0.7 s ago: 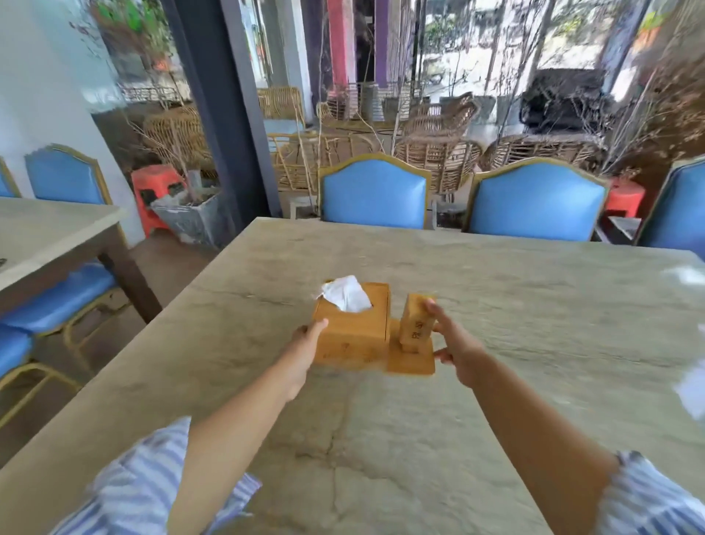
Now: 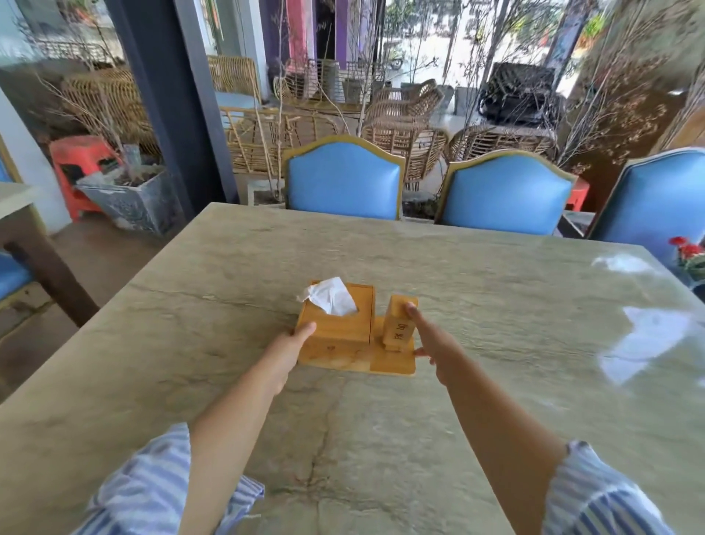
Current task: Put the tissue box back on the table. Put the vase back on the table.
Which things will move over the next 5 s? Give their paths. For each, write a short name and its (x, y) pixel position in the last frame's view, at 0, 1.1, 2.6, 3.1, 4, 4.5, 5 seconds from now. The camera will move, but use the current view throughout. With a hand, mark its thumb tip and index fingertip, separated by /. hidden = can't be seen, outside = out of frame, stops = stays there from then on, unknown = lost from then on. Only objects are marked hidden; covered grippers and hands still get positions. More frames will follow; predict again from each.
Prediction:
light blue vase with red flowers: (698, 282) (698, 282) (698, 282) (698, 282) outside outside outside
left hand: (314, 318)/(302, 334) outside outside outside outside/(704, 305) outside outside
right hand: (407, 300)/(404, 326) outside outside outside outside outside outside

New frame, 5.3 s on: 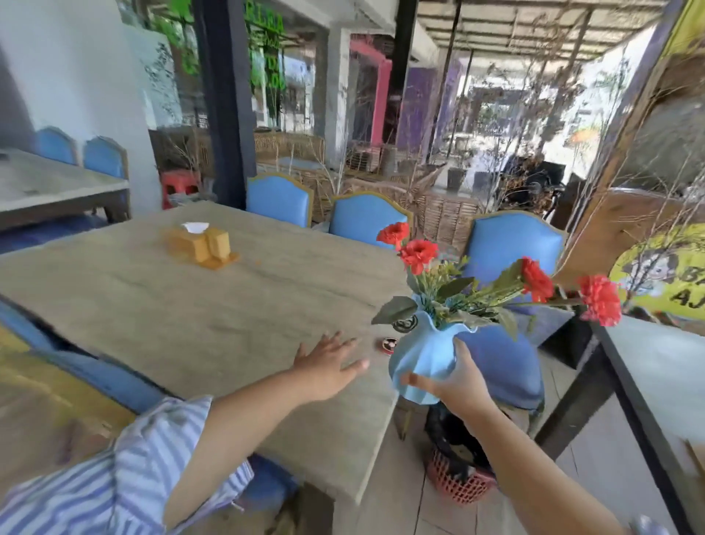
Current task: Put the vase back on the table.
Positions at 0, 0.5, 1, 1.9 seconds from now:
light blue vase with red flowers: (426, 352) (234, 319) (197, 270) (253, 256)
left hand: (368, 358)/(360, 333) (128, 322)/(144, 298) (125, 263)/(141, 250) (197, 256)/(210, 247)
right hand: (402, 376)/(442, 344) (197, 340)/(261, 312) (165, 284)/(224, 270) (237, 262)/(275, 257)

